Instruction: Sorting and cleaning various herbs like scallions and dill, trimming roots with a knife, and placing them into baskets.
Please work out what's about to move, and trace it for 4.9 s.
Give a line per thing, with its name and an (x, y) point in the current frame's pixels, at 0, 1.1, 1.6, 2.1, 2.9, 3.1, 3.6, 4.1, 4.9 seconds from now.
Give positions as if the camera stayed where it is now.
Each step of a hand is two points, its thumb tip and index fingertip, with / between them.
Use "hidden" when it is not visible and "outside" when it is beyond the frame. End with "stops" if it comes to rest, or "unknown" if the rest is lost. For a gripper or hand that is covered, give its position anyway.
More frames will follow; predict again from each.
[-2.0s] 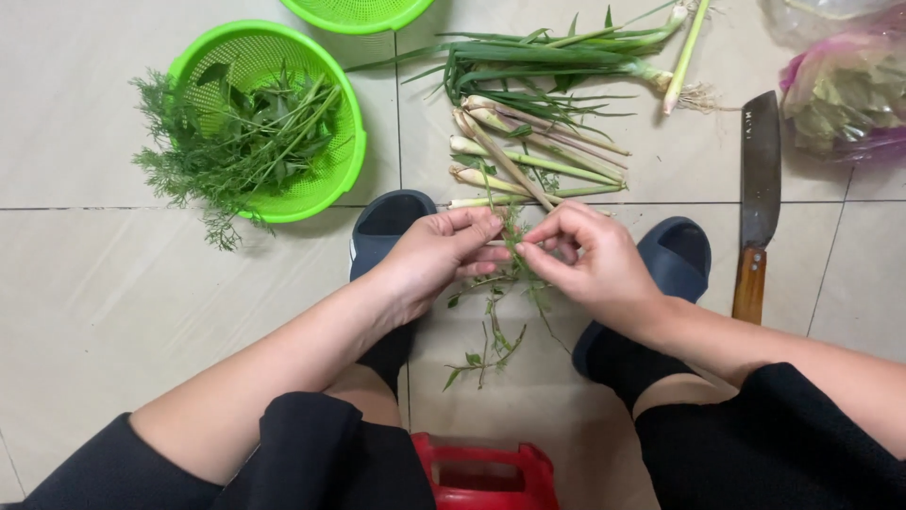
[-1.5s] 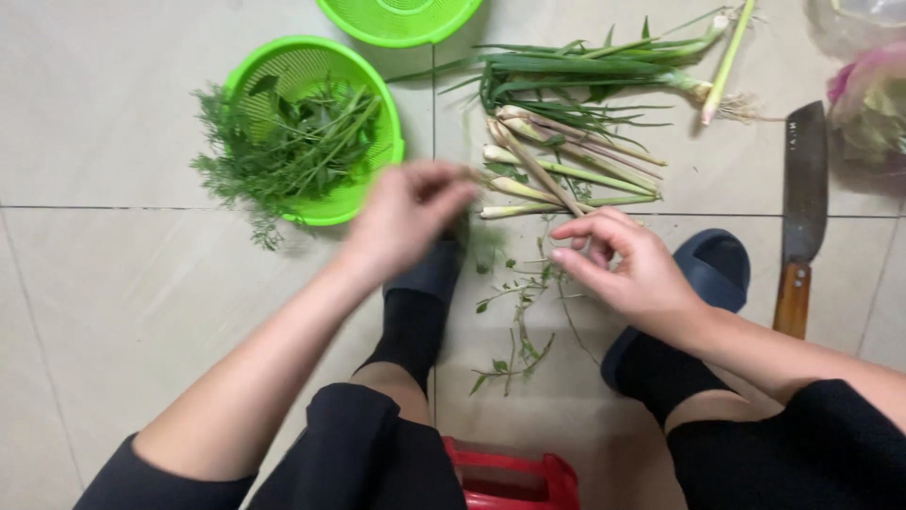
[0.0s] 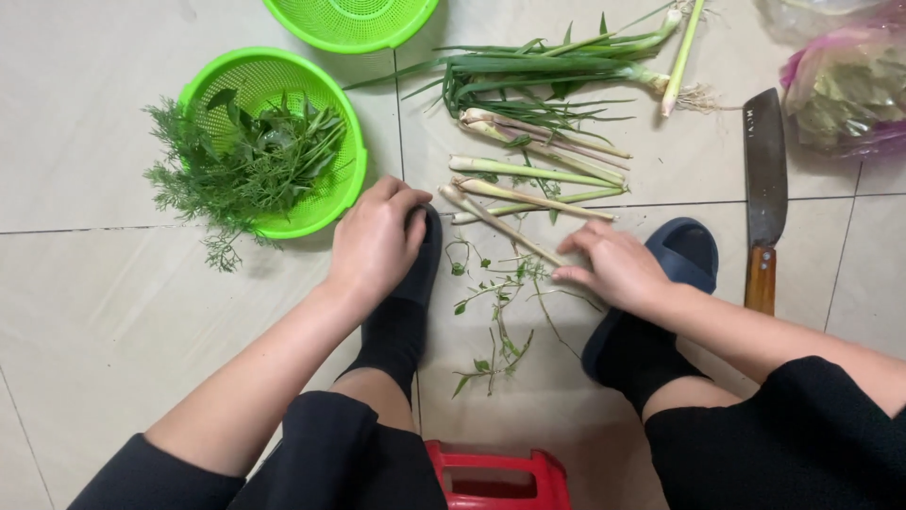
wooden-handled knife: (764, 208) (764, 208) (764, 208) (764, 208) (783, 233) (776, 232) (801, 204) stops
thick scallion: (545, 67) (545, 67) (545, 67) (534, 65) (489, 165) stops
slender scallion: (573, 48) (573, 48) (573, 48) (573, 48) (573, 48) (573, 48) (573, 48) (563, 62) (555, 66)
pale green lemongrass stalk: (532, 200) (531, 198) (540, 229) stops
pinkish lemongrass bunch: (541, 139) (541, 139) (551, 153) (555, 194) stops
scallion root clump: (694, 98) (694, 98) (694, 98) (694, 98) (645, 157) (653, 158) stops
left hand: (420, 217)/(427, 205) (422, 233)/(430, 217) (439, 232)/(445, 217) (499, 93)/(498, 92) (467, 188)/(472, 160) (498, 104)/(503, 95) (477, 106)/(481, 100) (463, 116)/(492, 73) (507, 106)/(515, 82)
right hand: (555, 275)/(563, 256) (577, 219)/(576, 196) (599, 199)/(596, 171) (708, 215)/(718, 198) (739, 261)/(810, 217) (730, 263)/(796, 220) (704, 175)/(707, 157) (594, 82)/(590, 67) (563, 81)/(567, 75)

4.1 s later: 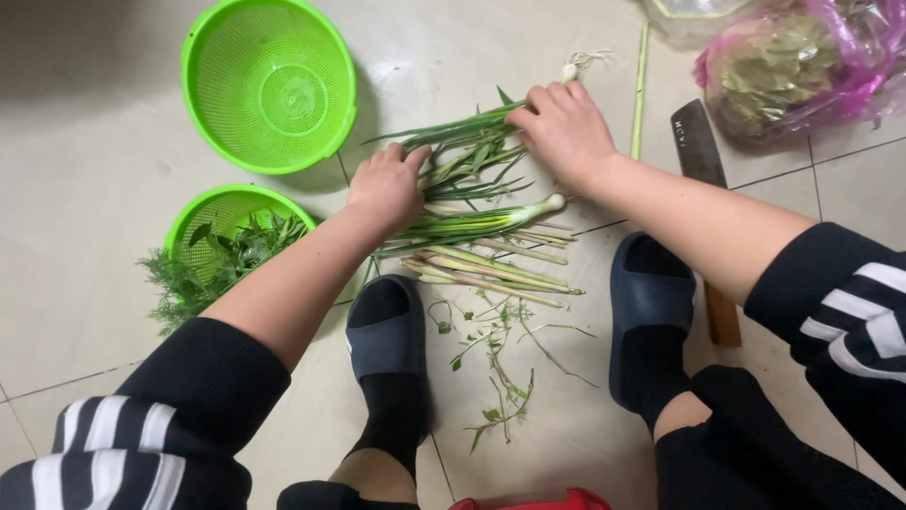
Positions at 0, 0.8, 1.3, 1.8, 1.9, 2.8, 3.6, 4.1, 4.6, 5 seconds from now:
wooden-handled knife: (708, 187) (708, 187) (708, 187) (712, 221) (711, 220) (692, 197) (545, 201) (560, 217) (540, 229) (589, 201)
thick scallion: (453, 225) (453, 225) (453, 225) (453, 225) (453, 225) (449, 231) (451, 262) (456, 256) (466, 279) (466, 280)
scallion root clump: (585, 187) (585, 187) (585, 187) (585, 187) (585, 187) (603, 165) (533, 146) (534, 155) (531, 151) (540, 158)
left hand: (409, 190)/(427, 145) (439, 176)/(442, 153) (343, 238)/(344, 222) (288, 269)/(239, 198) (373, 252)/(372, 206) (560, 197)/(554, 179) (516, 213)/(539, 219) (504, 205)/(528, 219) (496, 207)/(512, 230) (488, 199)/(515, 185)
right hand: (518, 130)/(511, 118) (482, 142)/(484, 136) (524, 236)/(515, 210) (690, 238)/(733, 219) (688, 239)/(733, 215) (664, 217)/(663, 173) (560, 245)/(555, 160) (571, 249)/(552, 167) (546, 260)/(550, 159) (597, 196)/(545, 170)

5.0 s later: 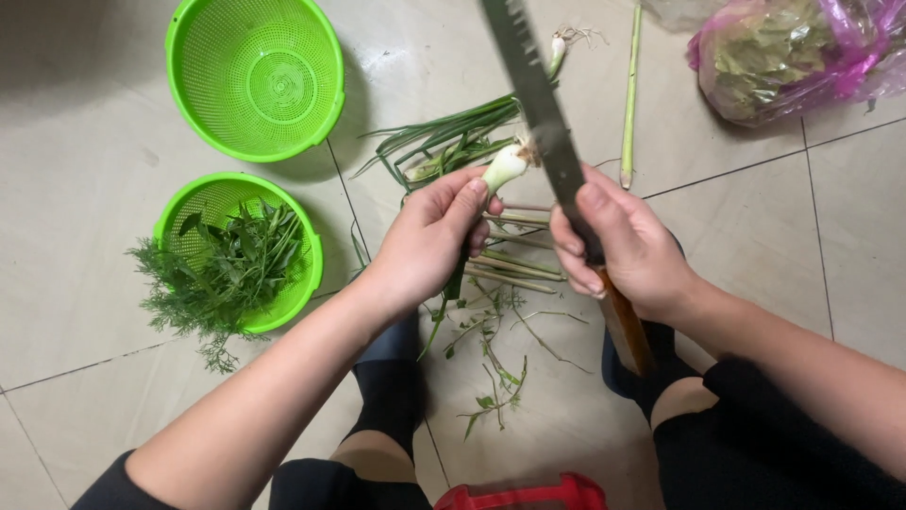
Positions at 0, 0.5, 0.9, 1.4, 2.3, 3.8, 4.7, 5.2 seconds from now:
wooden-handled knife: (569, 184) (537, 195) (579, 177) (551, 177) (549, 177) (672, 142) (678, 165) (678, 165)
thick scallion: (456, 269) (457, 269) (451, 269) (446, 269) (460, 269) (437, 288) (442, 301) (436, 314)
scallion root clump: (528, 144) (521, 128) (528, 126) (534, 132) (546, 143) (597, 121) stops
left hand: (475, 187)/(504, 173) (486, 186)/(514, 167) (485, 187)/(508, 164) (492, 189)/(519, 177) (502, 193)/(517, 178) (410, 174)/(440, 165) (477, 231)/(480, 211) (474, 238)/(479, 231)
right hand: (583, 182)/(532, 157) (541, 222)/(534, 140) (599, 161)/(590, 247) (567, 199)/(525, 150) (559, 191)/(545, 165) (645, 150)/(653, 125) (485, 232)/(483, 238) (520, 208)/(532, 211)

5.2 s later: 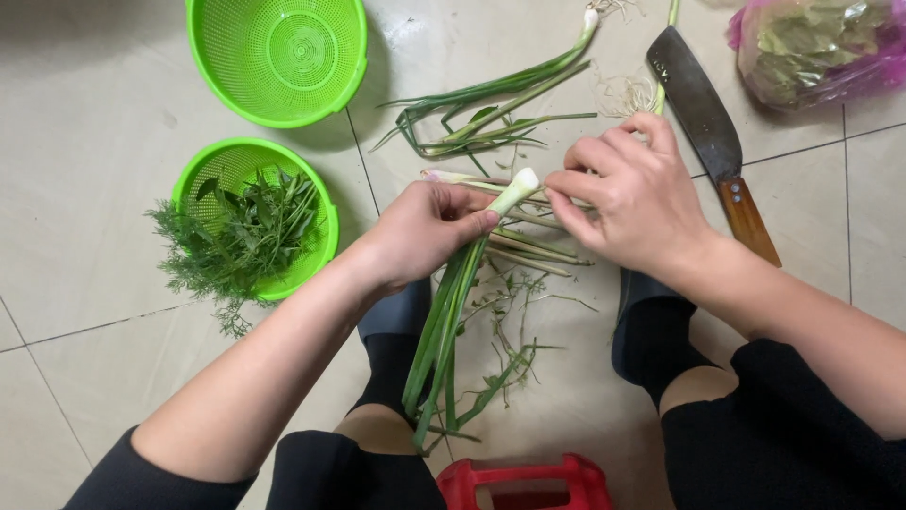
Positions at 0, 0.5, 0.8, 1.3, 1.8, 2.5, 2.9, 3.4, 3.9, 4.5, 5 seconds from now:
thick scallion: (453, 290) (422, 285) (464, 290) (500, 308) (504, 276) (464, 171) (441, 165) (383, 124) (303, 115) (228, 61) (145, 242)
long scallion leaf: (531, 297) (630, 207) (607, 177) stops
left hand: (497, 215)/(501, 209) (462, 200)/(470, 201) (495, 206)/(500, 212) (513, 236)/(517, 245) (478, 220)/(492, 204) (335, 45)/(357, 49) (337, 86)/(372, 87) (244, 52)/(241, 38) (217, 32)/(209, 7) (200, 11)/outside (163, 260)/(162, 233)
right hand: (547, 186)/(559, 190) (649, 98)/(656, 62) (531, 192)/(531, 128) (530, 194)/(538, 193) (658, 93)/(663, 89) (501, 176)/(453, 219) (494, 212)/(450, 219) (530, 216)/(491, 220) (516, 240)/(502, 270) (549, 200)/(542, 203) (700, 149)/(688, 134)

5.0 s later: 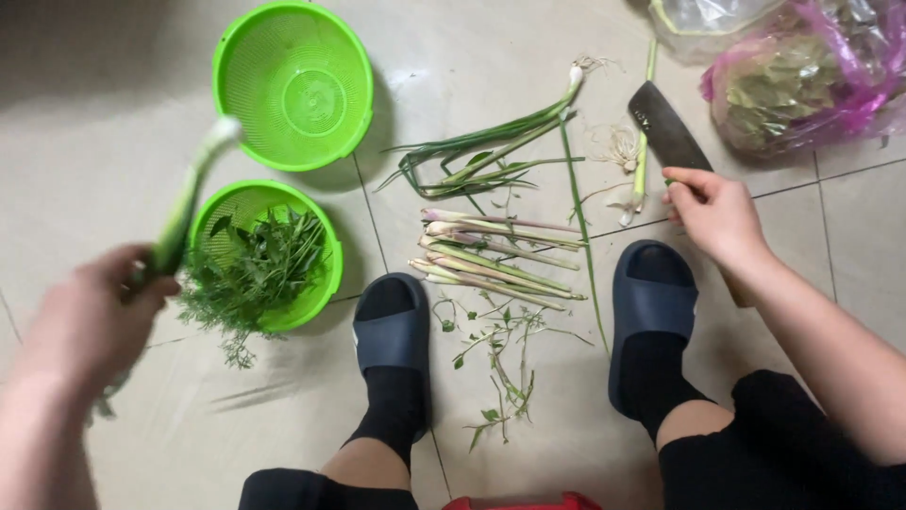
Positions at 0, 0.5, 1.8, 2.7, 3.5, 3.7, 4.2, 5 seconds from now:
thick scallion: (159, 269) (252, 292) (233, 296) stops
long scallion leaf: (582, 227) (582, 227) (485, 252) (329, 167) (449, 304) (452, 275) (219, 284) (230, 278)
left hand: (171, 287)/(172, 262) (259, 317)/(237, 272) (455, 209)/(464, 210) (304, 138)/(315, 142) (479, 274)/(490, 275) (465, 277)/(479, 280) (224, 274)/(221, 265) (382, 227)/(395, 209)
right hand: (676, 187)/(664, 173) (619, 133)/(626, 132) (483, 247)/(473, 256) (540, 230)/(543, 235) (505, 222)/(499, 216) (522, 204)/(521, 198) (560, 210)/(554, 204) (557, 103)/(555, 101)

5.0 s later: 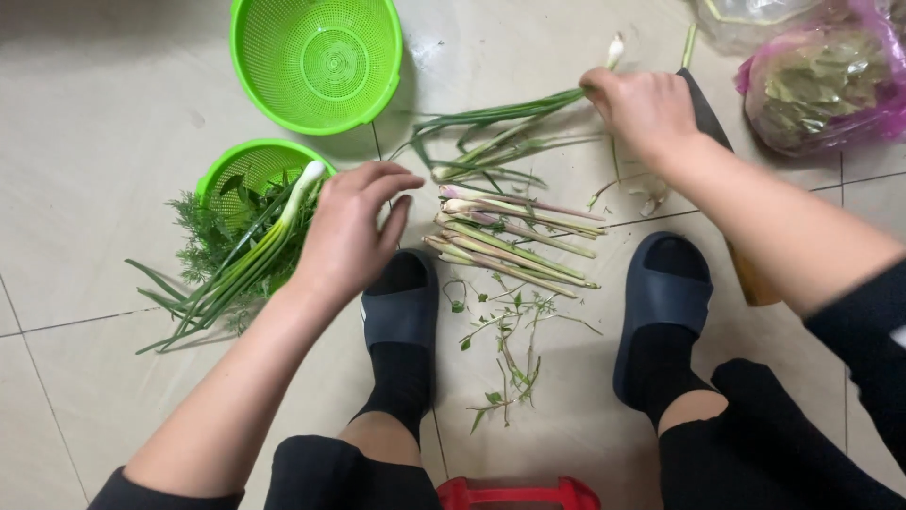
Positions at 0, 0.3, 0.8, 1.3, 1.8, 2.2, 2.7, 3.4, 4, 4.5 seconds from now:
wooden-handled knife: (719, 167) (719, 167) (721, 186) (708, 199) (586, 224) (596, 219) (601, 220) (707, 157) (713, 138) (713, 138)
slender scallion: (517, 111) (477, 198) (499, 212) (494, 215) (441, 209) (435, 202) (447, 207) (459, 108) (504, 184) (453, 174)
left hand: (407, 203)/(422, 185) (509, 214)/(511, 165) (539, 210)/(549, 164) (558, 194)/(551, 236) (546, 220)/(545, 226) (554, 215)/(541, 214) (565, 223)/(558, 215) (420, 35)/(483, 52) (394, 55)/(448, 54) (294, 69)/(320, 64)
right hand: (589, 89)/(586, 87) (531, 175)/(518, 172) (702, 209)/(748, 182) (699, 217)/(727, 166) (591, 255)/(585, 167) (600, 247)/(579, 172) (599, 239)/(588, 191) (684, 152)/(714, 118) (560, 152)/(460, 210) (538, 220)/(488, 209)

